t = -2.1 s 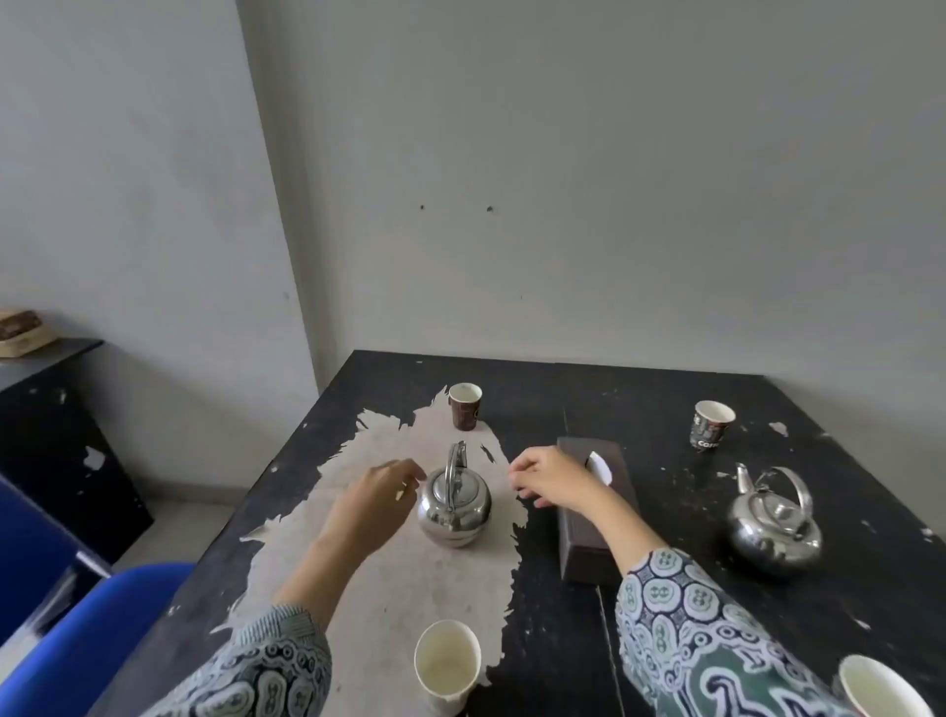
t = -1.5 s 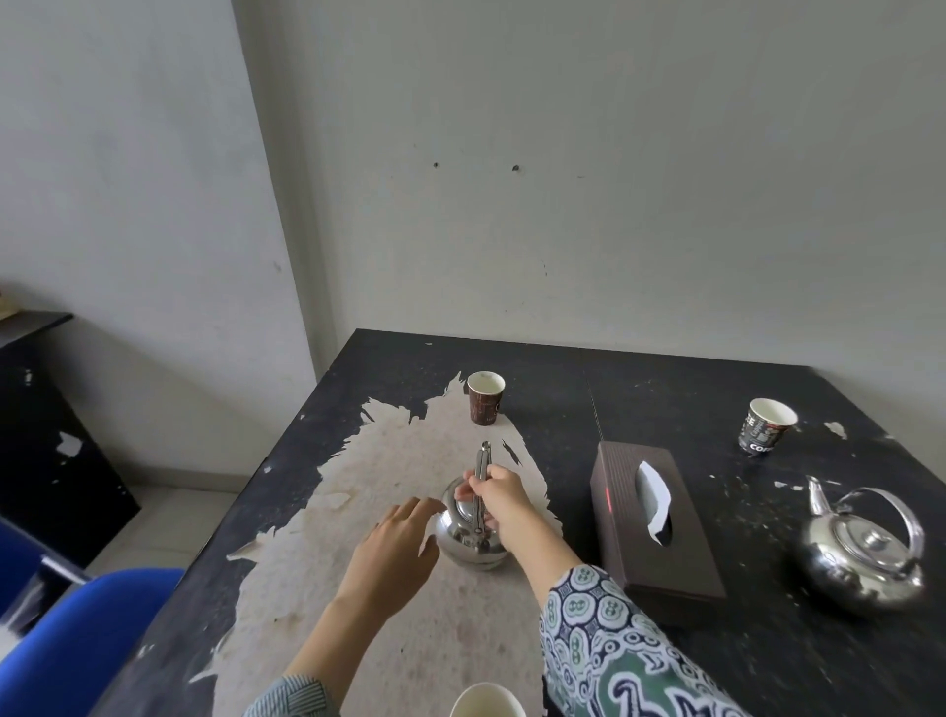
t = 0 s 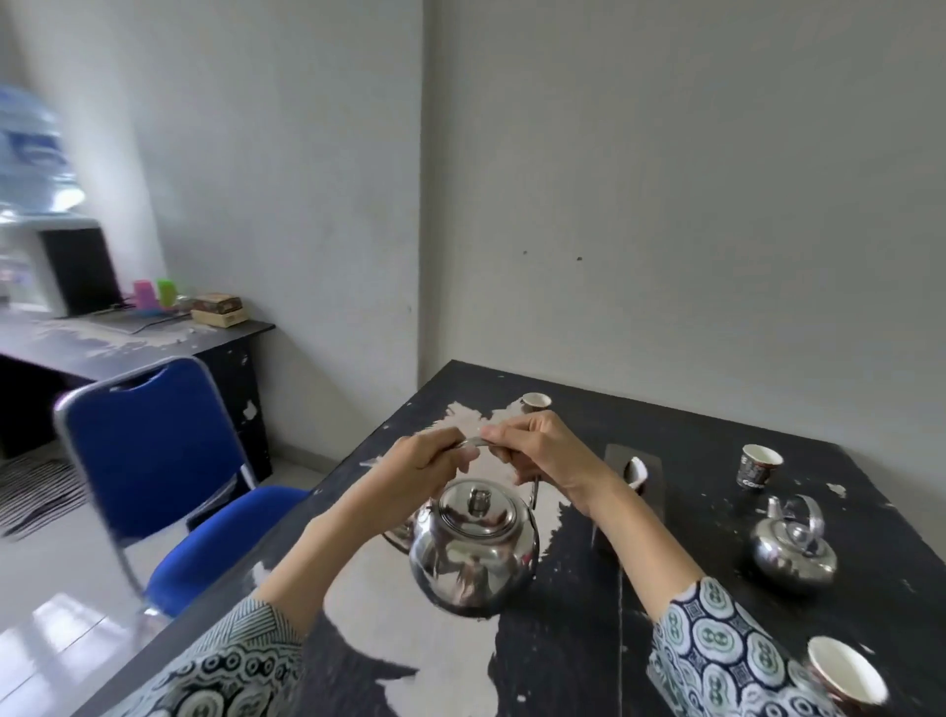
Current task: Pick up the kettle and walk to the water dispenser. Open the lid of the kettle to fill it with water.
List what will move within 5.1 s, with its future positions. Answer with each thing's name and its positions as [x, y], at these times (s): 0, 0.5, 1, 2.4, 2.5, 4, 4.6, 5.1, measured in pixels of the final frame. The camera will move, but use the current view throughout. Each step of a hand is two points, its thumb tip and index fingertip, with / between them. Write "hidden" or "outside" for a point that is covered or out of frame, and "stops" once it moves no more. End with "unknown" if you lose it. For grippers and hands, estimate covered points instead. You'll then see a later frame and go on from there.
stainless steel kettle: [473, 547] [74, 614] outside outside outside outside outside outside
round steel kettle lid: [477, 509] [71, 567] outside outside outside outside outside outside
left hand: [468, 451]/[457, 474] [97, 458]/[63, 529] outside outside outside outside outside outside
right hand: [470, 432]/[496, 468] [116, 480]/[127, 514] outside outside outside outside outside outside

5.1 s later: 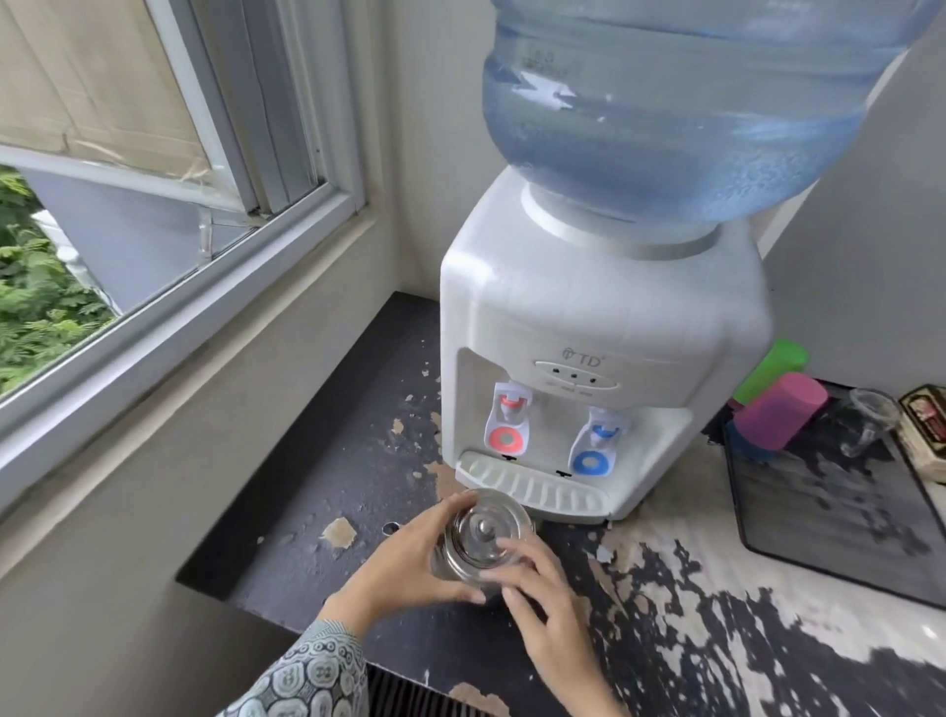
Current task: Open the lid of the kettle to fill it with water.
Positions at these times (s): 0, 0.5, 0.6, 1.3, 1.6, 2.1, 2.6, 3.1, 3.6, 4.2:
stainless steel kettle: [479, 556] [486, 553] [485, 560] [484, 560] [484, 558] [485, 554] [484, 552] [484, 550] [499, 518] [502, 498]
round steel kettle lid: [486, 529] [495, 532] [492, 534] [486, 516] [493, 516] [578, 578] [547, 577] stops
left hand: [491, 603]/[480, 497] [515, 575]/[485, 488] [517, 576]/[482, 487] [509, 561]/[485, 491] [508, 560]/[478, 480] [516, 568]/[489, 482] [517, 564]/[489, 483] [523, 571]/[489, 482] [530, 515]/[501, 451] [522, 548]/[472, 427]
right hand: [500, 588]/[477, 576] [486, 543]/[498, 527] [474, 536]/[493, 513] [472, 516]/[485, 522] [473, 494]/[493, 510] [563, 577]/[571, 593] [516, 550]/[533, 548] [513, 520]/[517, 499] [534, 474]/[521, 480] [526, 446]/[525, 458]

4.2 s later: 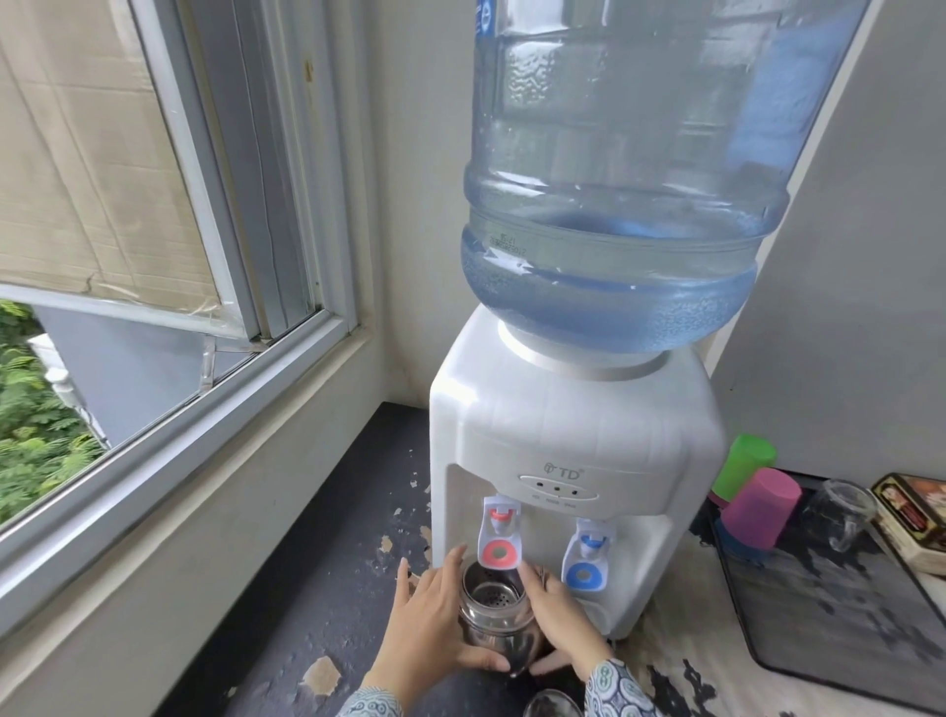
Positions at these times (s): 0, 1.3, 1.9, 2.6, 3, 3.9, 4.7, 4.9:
stainless steel kettle: [497, 618] [495, 602] stops
left hand: [520, 676]/[462, 540] [510, 634]/[464, 528] stops
right hand: [517, 557]/[517, 570] [503, 557]/[503, 581] [499, 569]/[515, 567] [509, 598]/[518, 566] [530, 569]/[513, 569] [519, 523]/[527, 561] [517, 526]/[534, 561] [518, 526]/[535, 562]

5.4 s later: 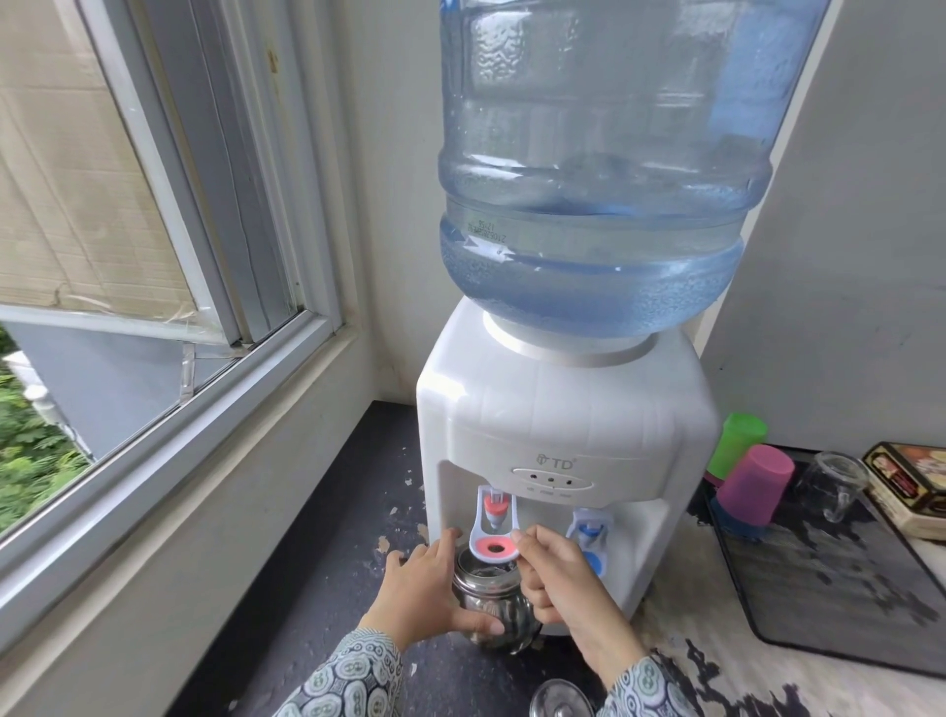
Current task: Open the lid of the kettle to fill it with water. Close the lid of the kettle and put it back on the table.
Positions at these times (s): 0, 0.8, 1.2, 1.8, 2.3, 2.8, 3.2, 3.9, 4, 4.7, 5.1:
stainless steel kettle: [495, 600] [493, 597] [493, 597] [495, 640] [480, 696] [483, 697] [478, 704] [469, 710] [471, 709] [471, 710] outside
round steel kettle lid: [560, 702] [560, 702] [560, 702] [560, 702] [560, 702] [573, 716] [493, 680] [472, 687] [474, 687] [475, 702] outside
left hand: [511, 634]/[461, 527] [509, 627]/[462, 528] [507, 639]/[459, 527] outside/[452, 600] outside/[441, 649] outside/[449, 634] outside/[454, 628] outside/[456, 657] outside/[456, 657] [469, 652]/[452, 646] [509, 675]/[514, 689]
right hand: [509, 534]/[528, 565] [506, 551]/[523, 571] [508, 578]/[534, 548] [514, 656]/[529, 611] [508, 701]/[519, 667] [566, 705]/[561, 687] [480, 672]/[476, 645] [465, 687]/[457, 656] [468, 676]/[460, 652] [483, 664]/[484, 669] [548, 695]/outside

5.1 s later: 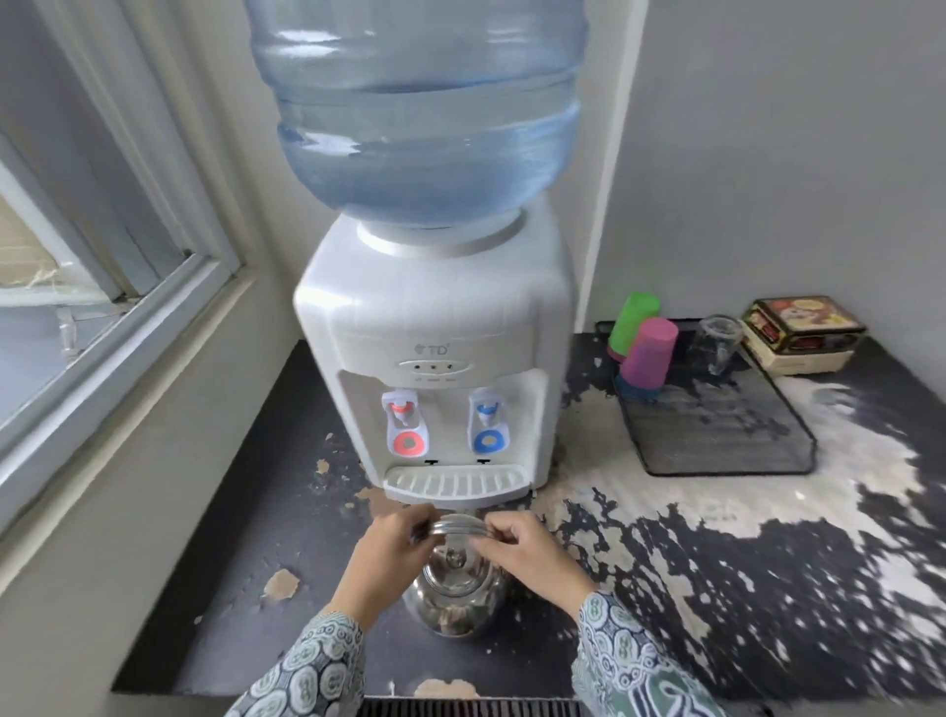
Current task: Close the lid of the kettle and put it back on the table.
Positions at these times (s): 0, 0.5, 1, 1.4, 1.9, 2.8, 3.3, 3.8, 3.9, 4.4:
stainless steel kettle: [457, 584] outside outside hidden hidden hidden outside outside outside outside
round steel kettle lid: [457, 559] outside hidden hidden hidden hidden hidden outside outside outside
left hand: [441, 538]/[442, 546] outside unknown
right hand: [472, 545]/[493, 570] outside unknown

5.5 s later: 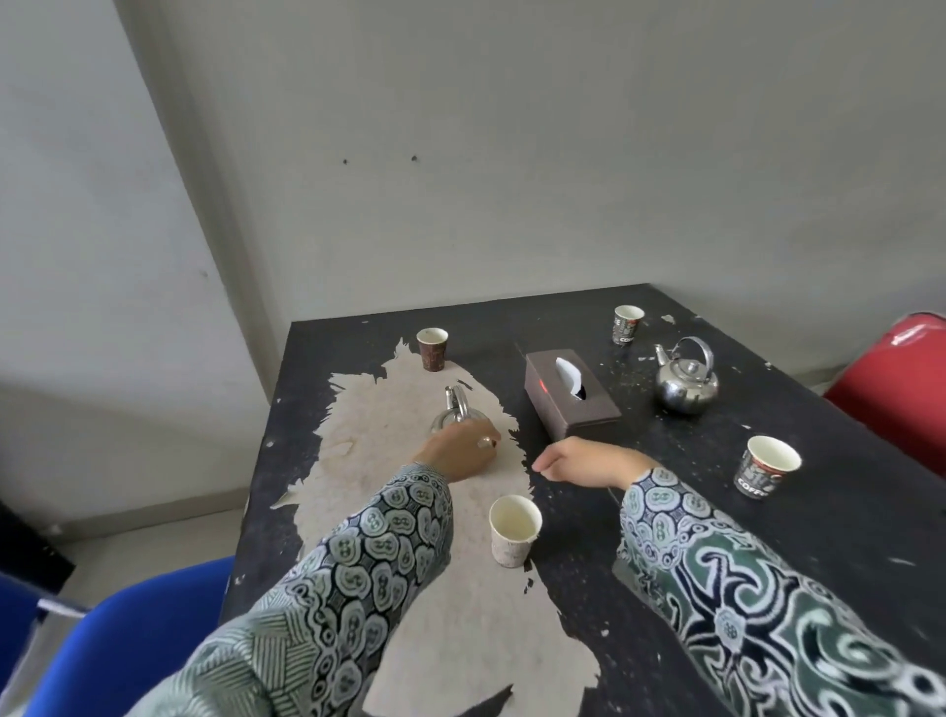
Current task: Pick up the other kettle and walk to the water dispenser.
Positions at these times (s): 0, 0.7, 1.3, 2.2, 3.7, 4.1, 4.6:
stainless steel kettle: [686, 384] [686, 384] [710, 384] [701, 415] outside outside outside
left hand: [494, 450]/[498, 443] [653, 398]/[660, 398] [698, 394]/[695, 387] [691, 358]/[674, 351] unknown
right hand: [550, 472]/[533, 472] [735, 393]/[725, 393] [738, 358]/[735, 357] [699, 348]/[733, 367] unknown

